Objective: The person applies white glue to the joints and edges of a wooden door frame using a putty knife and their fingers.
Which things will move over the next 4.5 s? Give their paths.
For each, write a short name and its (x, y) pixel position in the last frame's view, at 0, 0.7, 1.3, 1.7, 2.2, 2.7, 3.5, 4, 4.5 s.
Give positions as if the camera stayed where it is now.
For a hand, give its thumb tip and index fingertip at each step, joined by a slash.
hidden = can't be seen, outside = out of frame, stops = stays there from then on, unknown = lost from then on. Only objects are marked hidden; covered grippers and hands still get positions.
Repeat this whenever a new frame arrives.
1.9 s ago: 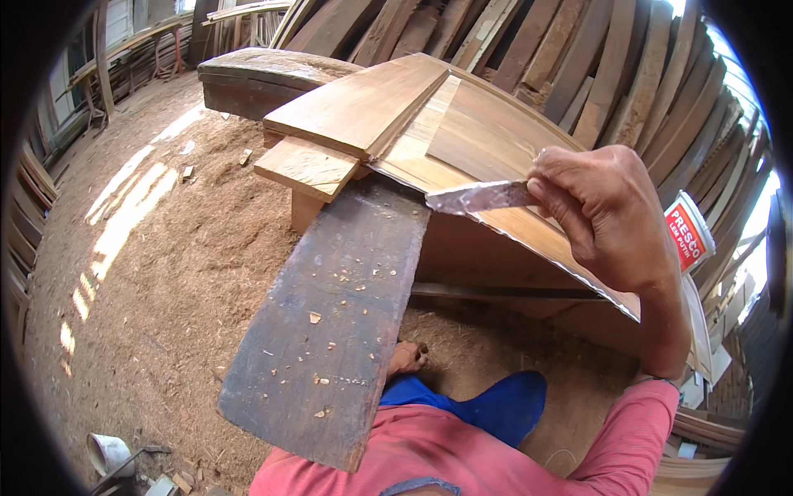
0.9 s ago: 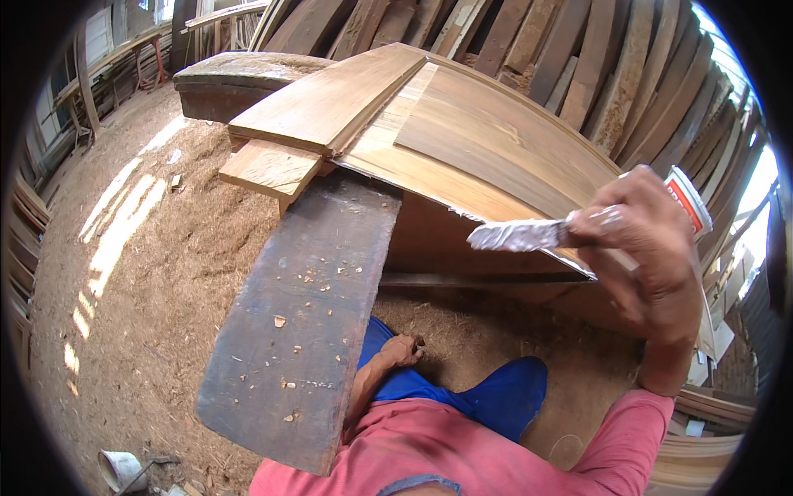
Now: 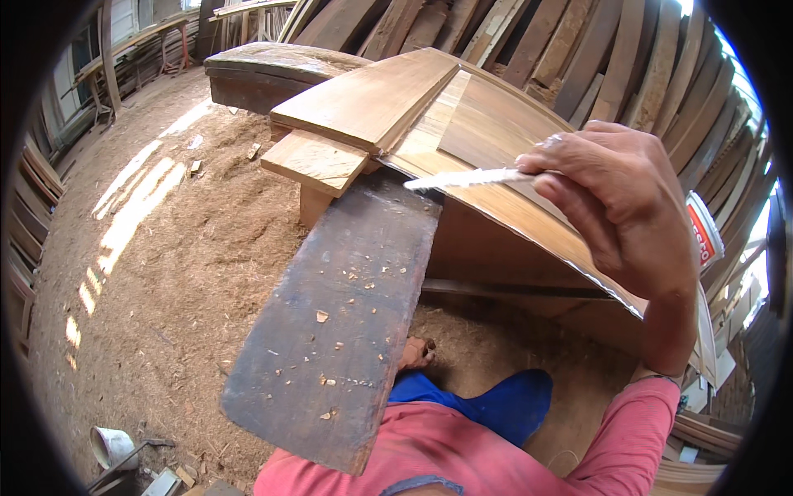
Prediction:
glue-covered putty knife: (498, 177) (512, 187) (591, 259) (581, 236) (487, 174) (488, 136) (655, 326) (625, 356) (641, 357)
left hand: (433, 355)/(433, 348) (432, 355)/(432, 347) (427, 357)/(428, 351) (429, 357)/(431, 350) (434, 353)/(432, 346) (434, 354)/(433, 347) (425, 358)/(424, 353) (415, 362)/(413, 350) (419, 363)/(413, 357)
right hand: (549, 178)/(551, 169) (547, 171)/(563, 190) (632, 267)/(623, 240) (622, 234)/(616, 221) (543, 158)/(530, 146) (539, 142)/(528, 127) (667, 348)/(671, 333) (623, 362)/(627, 357) (633, 367)/(636, 363)

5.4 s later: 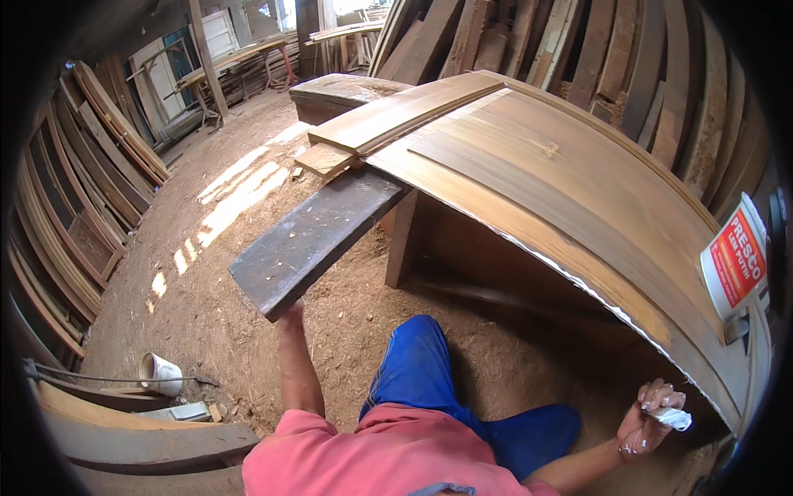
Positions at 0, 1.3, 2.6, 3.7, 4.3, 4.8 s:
glue-covered putty knife: (667, 415) (421, 154) (460, 159) (425, 292) (439, 320) (739, 152)
left hand: (279, 270)/(285, 258) (209, 270)/(254, 235) (205, 272)/(243, 231) (203, 234)/(227, 208) (215, 181)/(251, 207) (275, 204)/(290, 221)
right hand: (654, 422)/(662, 405) (450, 153)/(448, 141) (484, 165)/(484, 155) (450, 311)/(451, 284) (478, 333)/(462, 322) unknown

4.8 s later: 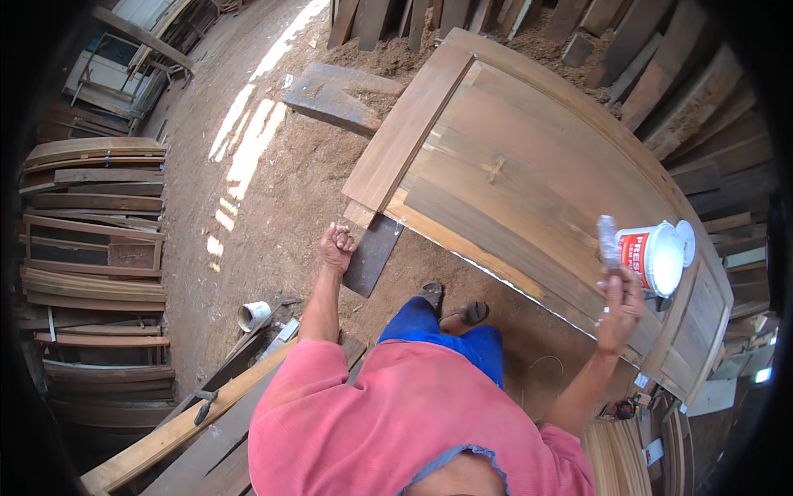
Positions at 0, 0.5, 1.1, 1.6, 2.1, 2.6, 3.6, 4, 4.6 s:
glue-covered putty knife: (610, 252) (703, 299) (703, 314) (659, 311) (630, 280) (686, 287) (667, 291) (585, 277) (373, 239)
left hand: (331, 220)/(345, 228) (320, 217)/(331, 220) (326, 191)/(316, 196) (381, 146)/(370, 151) (387, 143)/(376, 152) (382, 142)/(363, 135) (386, 148)/(376, 148) (390, 148)/(379, 142) (395, 148)/(383, 140)
right hand: (614, 281)/(612, 271) (697, 310)/(698, 318) (690, 305)/(683, 304) (648, 306)/(639, 307) (619, 287)/(617, 286) (685, 295)/(689, 291) (663, 292)/(669, 286) (576, 296)/(586, 280) (369, 252)/(378, 244)

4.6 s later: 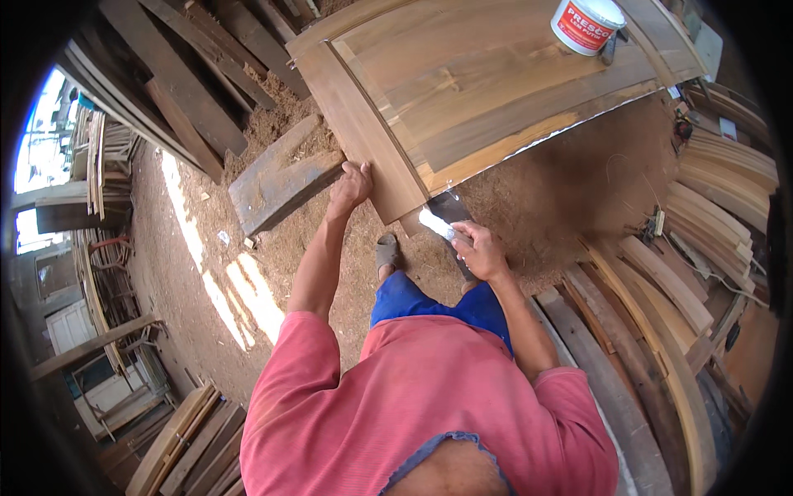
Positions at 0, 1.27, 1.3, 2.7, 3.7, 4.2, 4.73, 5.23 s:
glue-covered putty knife: (446, 231) (413, 226) (412, 226) (433, 237) (403, 246) (417, 223) (391, 232) (370, 234)
left hand: (366, 164)/(349, 172) (328, 140)/(315, 127) (328, 140)/(315, 127) (334, 148)/(322, 135) (330, 147)/(319, 135) (329, 145)/(318, 134) (328, 144)/(316, 132) (325, 138)/(314, 123)
right hand: (456, 241)/(453, 228) (399, 232)/(410, 233) (400, 234)/(410, 235) (424, 256)/(429, 251) (403, 261)/(405, 258) (404, 232)/(412, 231) (380, 243)/(388, 240) (361, 246)/(365, 244)

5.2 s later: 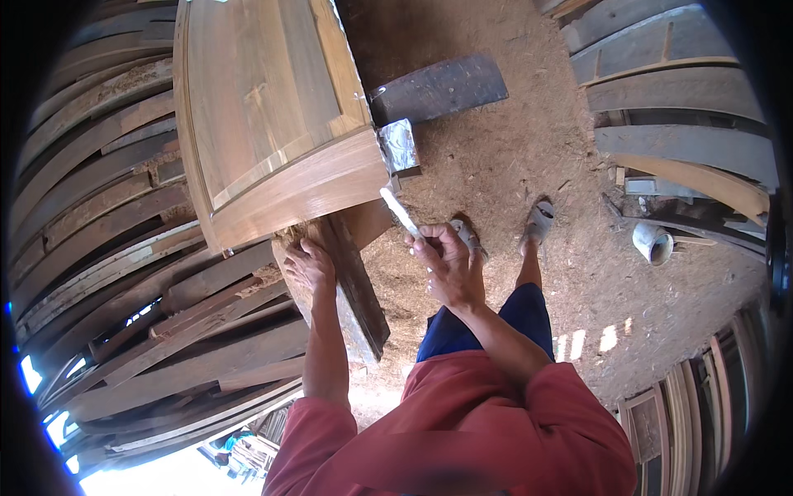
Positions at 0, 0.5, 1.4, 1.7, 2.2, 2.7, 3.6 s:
glue-covered putty knife: (406, 221) (410, 197) (438, 155) (435, 185) (394, 194) (382, 175) (398, 171)
left hand: (304, 239)/(289, 246) (304, 241)/(290, 247) (303, 245)/(293, 249) (288, 253)/(282, 254) (270, 262)/(271, 251) (282, 258)/(281, 250) (275, 256)/(273, 248)
right hand: (419, 238)/(419, 232) (418, 214)/(417, 208) (444, 174)/(442, 166) (446, 204)/(442, 198) (410, 208)/(403, 198) (398, 201)/(393, 187) (416, 201)/(421, 185)

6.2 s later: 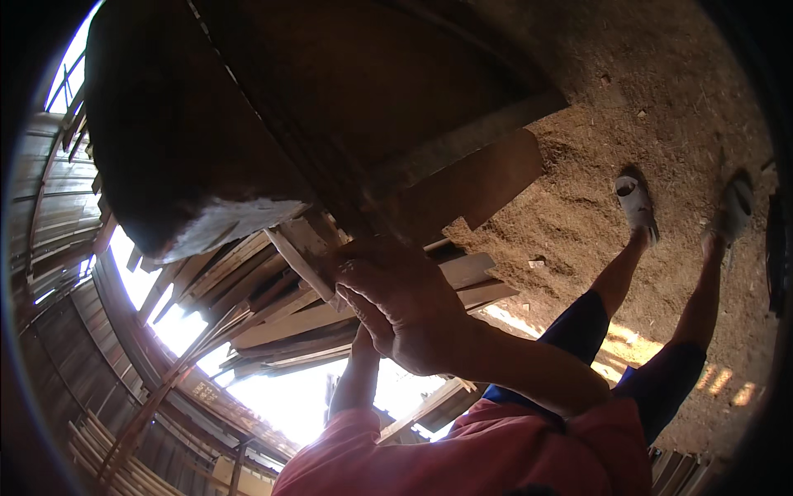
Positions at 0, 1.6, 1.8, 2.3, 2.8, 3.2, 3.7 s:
glue-covered putty knife: (322, 254) (378, 302) (350, 267) (395, 299) (447, 290) (442, 353) (284, 164)
right hand: (358, 293)/(339, 258) (403, 312)/(394, 324) (388, 276)/(383, 285) (429, 305)/(428, 298) (484, 299)/(481, 303) (471, 401)/(481, 389) (246, 143)/(278, 128)

